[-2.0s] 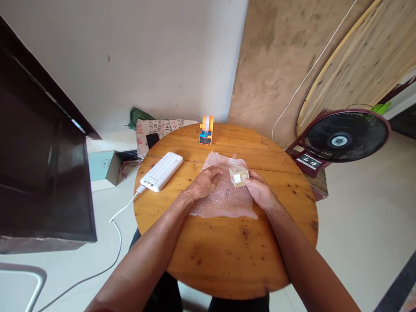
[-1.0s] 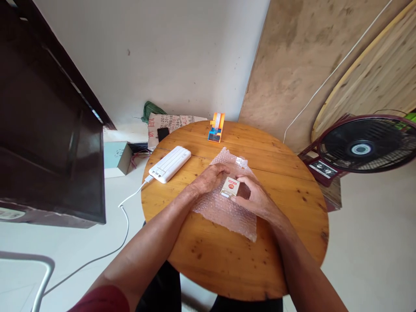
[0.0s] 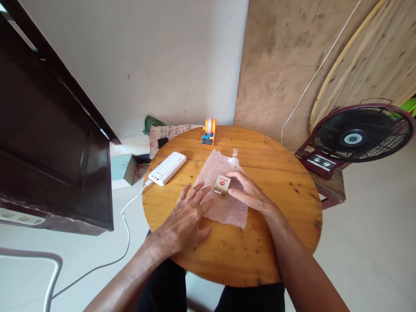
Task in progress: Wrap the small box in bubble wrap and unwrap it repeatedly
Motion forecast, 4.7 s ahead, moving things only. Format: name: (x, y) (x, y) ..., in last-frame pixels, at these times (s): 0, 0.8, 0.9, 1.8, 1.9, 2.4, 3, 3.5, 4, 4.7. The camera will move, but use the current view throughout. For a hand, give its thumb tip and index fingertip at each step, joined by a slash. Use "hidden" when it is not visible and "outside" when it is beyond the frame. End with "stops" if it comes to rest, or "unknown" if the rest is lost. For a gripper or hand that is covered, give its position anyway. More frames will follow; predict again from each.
small box with red logo: (222, 185) (224, 186) (223, 186) (228, 188) (229, 188) (228, 190) stops
bubble wrap sheet: (220, 190) (221, 184) (221, 183) (226, 181) (227, 180) (226, 182) (223, 179) stops
left hand: (206, 222)/(218, 202) (212, 209)/(214, 210) (214, 207)/(217, 208) (225, 184)/(223, 186) (226, 184)/(224, 187) (229, 186)/(224, 187) (225, 184)/(230, 180) (200, 204)/(196, 199) (205, 191)/(200, 195) (213, 187)/(206, 195)
right hand: (230, 189)/(225, 176) (227, 194)/(224, 182) (227, 195)/(224, 182) (235, 186)/(232, 187) (235, 185)/(232, 186) (235, 184)/(236, 186) (228, 188)/(225, 187) stops

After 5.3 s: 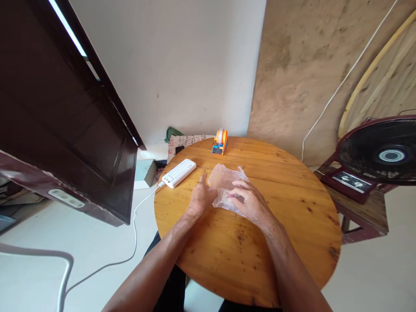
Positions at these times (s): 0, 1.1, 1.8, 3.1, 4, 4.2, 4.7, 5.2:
bubble wrap sheet: (226, 188) (234, 189) (236, 192) (233, 187) (227, 187) stops
left hand: (214, 191)/(207, 176) (226, 197)/(226, 202) (229, 202)/(234, 194) (228, 202)/(236, 198) (227, 202)/(231, 183) (225, 202)/(228, 183) (228, 198)/(230, 184) (227, 199)/(232, 190)
right hand: (231, 196)/(228, 197) (232, 198)/(230, 199) (245, 196)/(243, 190) unknown

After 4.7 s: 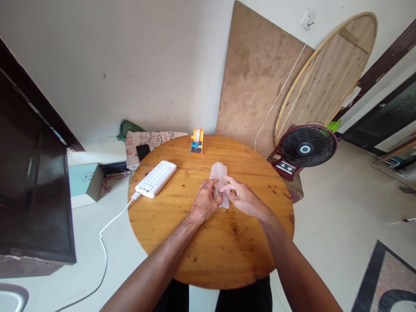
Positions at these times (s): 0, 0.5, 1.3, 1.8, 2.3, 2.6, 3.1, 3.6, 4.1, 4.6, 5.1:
small box with red logo: hidden hidden hidden hidden (219, 199) (221, 201) (221, 197) (221, 195) (222, 192) (222, 188) (223, 188)
left hand: (220, 196)/(220, 182) (220, 197)/(223, 188) (220, 195)/(225, 191) (221, 193)/(225, 192) (209, 185)/(217, 182) (213, 189)/(226, 185) (215, 187)/(223, 189) (220, 201)/(228, 189) (221, 185)/(223, 184) (216, 181)/(215, 176) (222, 183)/(222, 179)
right hand: (231, 196)/(221, 177) (231, 186)/(227, 178) (232, 195)/(226, 184) (225, 210)/(219, 191) (224, 205)/(217, 192) (226, 206)/(219, 195) (226, 202)/(222, 199) (227, 200)/(220, 192) (224, 190)/(221, 189) (224, 183)/(223, 173) (231, 178)/(230, 172)

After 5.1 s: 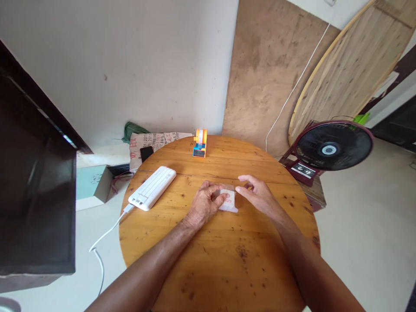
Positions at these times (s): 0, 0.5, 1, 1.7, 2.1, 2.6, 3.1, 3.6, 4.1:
left hand: (226, 195)/(227, 190) (226, 196)/(227, 189) (227, 197)/(227, 191) (225, 198)/(227, 194) (225, 197)/(229, 194) (220, 193)/(219, 185) (223, 197)/(222, 189) (213, 188)/(212, 181) (220, 193)/(214, 177)
right hand: (237, 188)/(236, 180) (231, 184)/(227, 180) (232, 181)/(230, 186) (231, 200)/(224, 202) (228, 203)/(221, 206) (243, 179)/(240, 181) (229, 193)/(225, 179) (246, 175)/(243, 172) (237, 195)/(231, 182)

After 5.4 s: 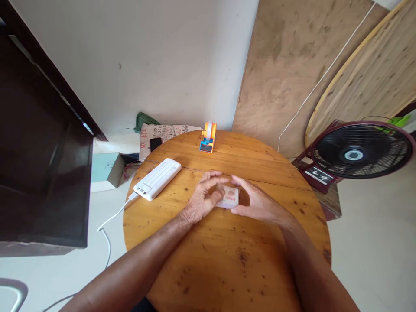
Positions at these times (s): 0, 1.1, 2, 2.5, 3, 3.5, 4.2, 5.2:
small box with red logo: (229, 197) (229, 196) (230, 196) (226, 220) (223, 228) (221, 226) (225, 219) (225, 219)
bubble wrap sheet: (228, 197) (228, 197) (228, 197) (229, 207) (231, 212) (225, 212) (229, 202) (229, 194)
left hand: (223, 191)/(229, 184) (222, 193)/(222, 180) (223, 187)/(222, 175) (224, 183)/(225, 176) (234, 197)/(234, 192) (238, 202)/(234, 191) (215, 176)/(213, 173) (201, 180)/(200, 166)
right hand: (235, 207)/(231, 175) (234, 194)/(233, 194) (235, 193)/(233, 194) (253, 177)/(248, 179) (256, 170)/(252, 173) (232, 194)/(241, 201) (246, 176)/(245, 182) (255, 180)/(256, 184)

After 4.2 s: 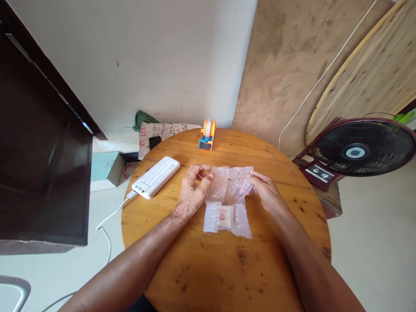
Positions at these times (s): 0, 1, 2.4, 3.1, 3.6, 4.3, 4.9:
small box with red logo: (224, 217) (224, 217) (230, 208) (229, 206) (229, 205) (267, 182) (269, 183)
bubble wrap sheet: (228, 200) (229, 192) (222, 209) (215, 210) (217, 212) (216, 206) (219, 206)
left hand: (214, 174)/(212, 171) (200, 178)/(200, 164) (231, 206)/(230, 203) (231, 218)/(232, 175) (225, 213)/(231, 172) (236, 227)/(234, 179) (232, 234)/(244, 207)
right hand: (246, 174)/(245, 180) (255, 178)/(256, 183) (252, 183)/(255, 165) (255, 177)/(253, 165) (234, 209)/(221, 195) (267, 182)/(269, 171) (224, 195)/(217, 186)

